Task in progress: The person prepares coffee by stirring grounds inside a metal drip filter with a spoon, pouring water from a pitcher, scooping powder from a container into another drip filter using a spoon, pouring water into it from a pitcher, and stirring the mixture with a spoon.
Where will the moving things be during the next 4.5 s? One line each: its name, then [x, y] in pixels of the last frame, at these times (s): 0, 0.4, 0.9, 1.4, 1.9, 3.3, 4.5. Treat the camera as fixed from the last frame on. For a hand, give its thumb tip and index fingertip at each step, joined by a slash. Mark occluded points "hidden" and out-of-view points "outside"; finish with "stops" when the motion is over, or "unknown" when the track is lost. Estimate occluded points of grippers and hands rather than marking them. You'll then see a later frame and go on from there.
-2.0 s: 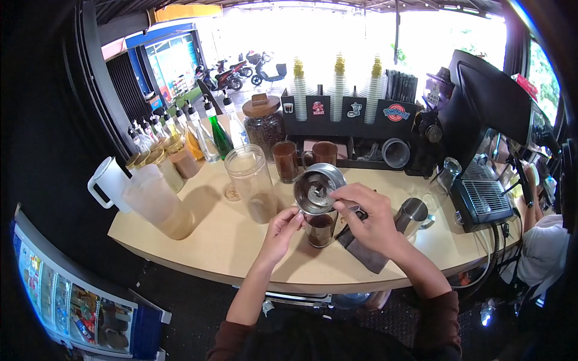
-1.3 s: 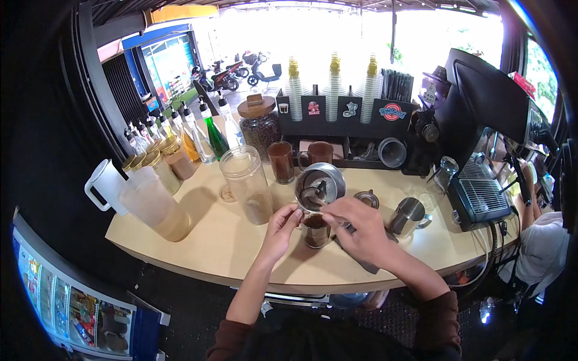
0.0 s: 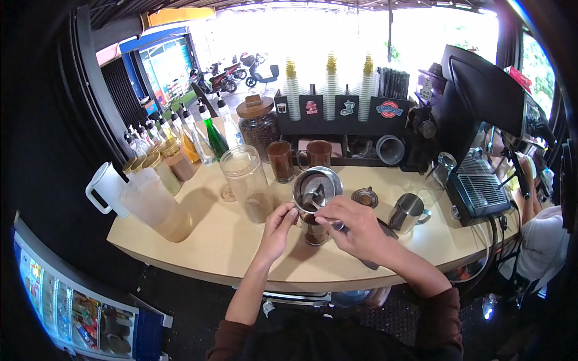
metal spoon: [321, 214] [318, 199] [320, 199] [325, 196] [327, 204] [333, 199] [366, 216]
right hand: [322, 224]/[318, 216] [330, 220]/[321, 203] [330, 218]/[321, 202] [328, 204]/[326, 196] [327, 209]/[325, 201] [339, 202]/[332, 200] [381, 231]/[375, 222]

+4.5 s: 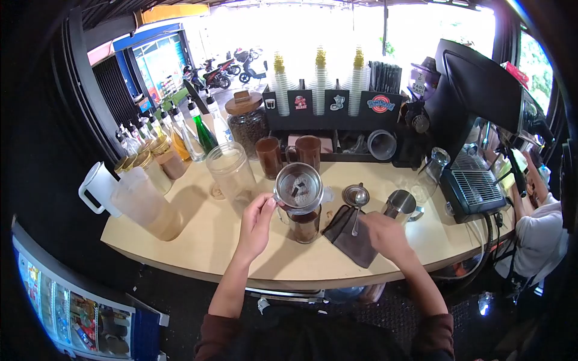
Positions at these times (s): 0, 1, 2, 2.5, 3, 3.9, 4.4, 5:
metal drip coffee filter: [299, 189] [301, 193] [304, 198] [305, 201] [301, 201] [304, 195] [297, 188] [295, 192]
small steel pitcher: [399, 205] [372, 169] [301, 143] [298, 148] [305, 153] [291, 151] [311, 150] [315, 149]
left hand: [273, 200]/[283, 201] [266, 188]/[279, 195] [276, 179]/[286, 192] [276, 182]/[286, 196] [274, 184]/[283, 196] [278, 191]/[286, 201] stops
right hand: [371, 229]/[365, 220] [400, 166]/[401, 170] [338, 143]/[353, 143] [332, 148]/[348, 148] [337, 148]/[353, 148] [325, 145]/[343, 143] [340, 141]/[358, 143] [341, 141]/[357, 141]

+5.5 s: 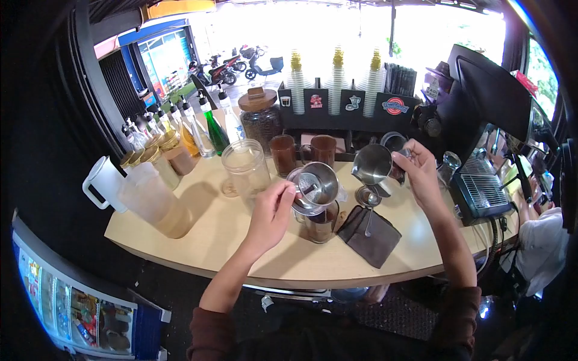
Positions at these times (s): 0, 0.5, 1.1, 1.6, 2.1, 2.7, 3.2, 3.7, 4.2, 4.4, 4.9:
metal drip coffee filter: [313, 188] [310, 178] [319, 192] [323, 201] [316, 202] stops
small steel pitcher: [376, 168] [405, 198] [401, 198] [401, 199] [407, 195] stops
clear plastic powder jar: [247, 174] [247, 174] [247, 174] [247, 174] [247, 174] [253, 175] [255, 196] stops
left hand: [293, 189]/[297, 199] [281, 175]/[289, 186] [287, 184]/[296, 196] [292, 193]/[300, 203] [275, 208]/[271, 198] [260, 213]/[248, 184] [242, 227]/[236, 187] [239, 228]/[235, 189] unknown
right hand: [391, 154]/[405, 160] [424, 190]/[427, 197] [420, 194]/[421, 198] [420, 192]/[420, 199] [424, 195]/[425, 190] [308, 175]/[298, 154] [247, 192]/[245, 191] [238, 213]/[237, 209] [240, 218]/[240, 208] [239, 217]/[242, 209] [253, 205]/[253, 201]

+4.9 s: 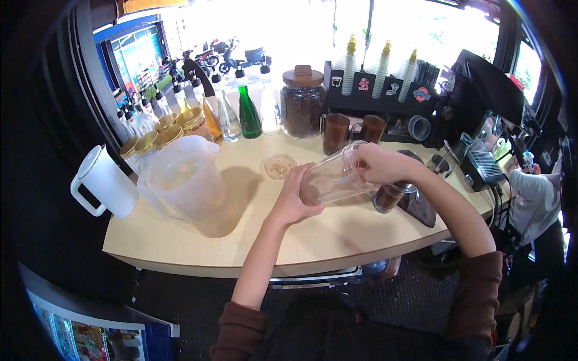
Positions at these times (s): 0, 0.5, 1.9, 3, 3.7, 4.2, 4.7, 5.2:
clear plastic powder jar: [337, 175] [336, 170] [320, 158] stops
white plastic spoon: [338, 179] [359, 165] [433, 152] [421, 148] [421, 147] [424, 148] [424, 159] [428, 155]
left hand: [320, 208]/[313, 165] [321, 208]/[310, 163] [343, 193]/[319, 173] stops
right hand: [360, 174]/[354, 172] [369, 169]/[366, 163] [447, 158]/[442, 152] [436, 157]/[430, 149] [435, 155]/[430, 147] [438, 157]/[433, 149] [439, 167]/[433, 158] [446, 162]/[439, 154]

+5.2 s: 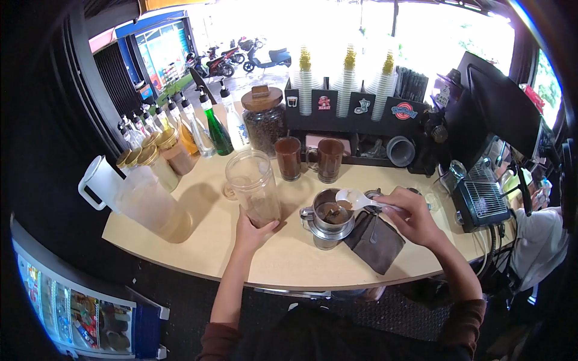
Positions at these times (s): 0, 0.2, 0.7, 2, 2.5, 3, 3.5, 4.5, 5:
small steel pitcher: [413, 194] [413, 194] [413, 194] [413, 194] [413, 194] [413, 194] [409, 220] [369, 231] [355, 208]
white plastic spoon: [361, 200] [361, 195] [355, 187] [258, 186] hidden hidden hidden hidden hidden
right hand: [388, 212]/[377, 200] [385, 205]/[376, 194] [377, 199]/[367, 188] [268, 159]/[262, 155] [397, 219]/[396, 214] [426, 211]/[424, 203] [424, 216]/[422, 223] [406, 194]/[414, 197] [385, 184]/[396, 183]

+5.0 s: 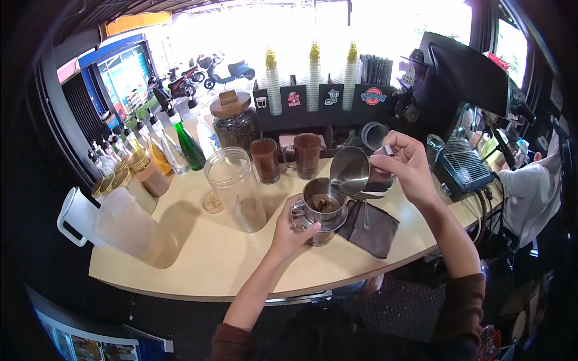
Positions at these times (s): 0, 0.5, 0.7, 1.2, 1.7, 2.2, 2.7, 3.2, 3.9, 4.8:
metal spoon: [367, 214] [367, 214] [367, 214] [367, 214] [367, 214] [367, 214] [367, 214] [367, 214] [367, 214] [377, 187]
small steel pitcher: [359, 173] [357, 175] [358, 174] [355, 171] [357, 166] [358, 161] [355, 159] [391, 174] [402, 185] [402, 185]
right hand: [373, 160]/[384, 156] [367, 162]/[378, 160] [367, 163]/[379, 160] [364, 158]/[376, 156] [366, 153]/[379, 152] [367, 150]/[380, 149] [364, 146]/[378, 147] [407, 160]/[416, 164] [425, 183]/[429, 182] [382, 190]/[385, 194]

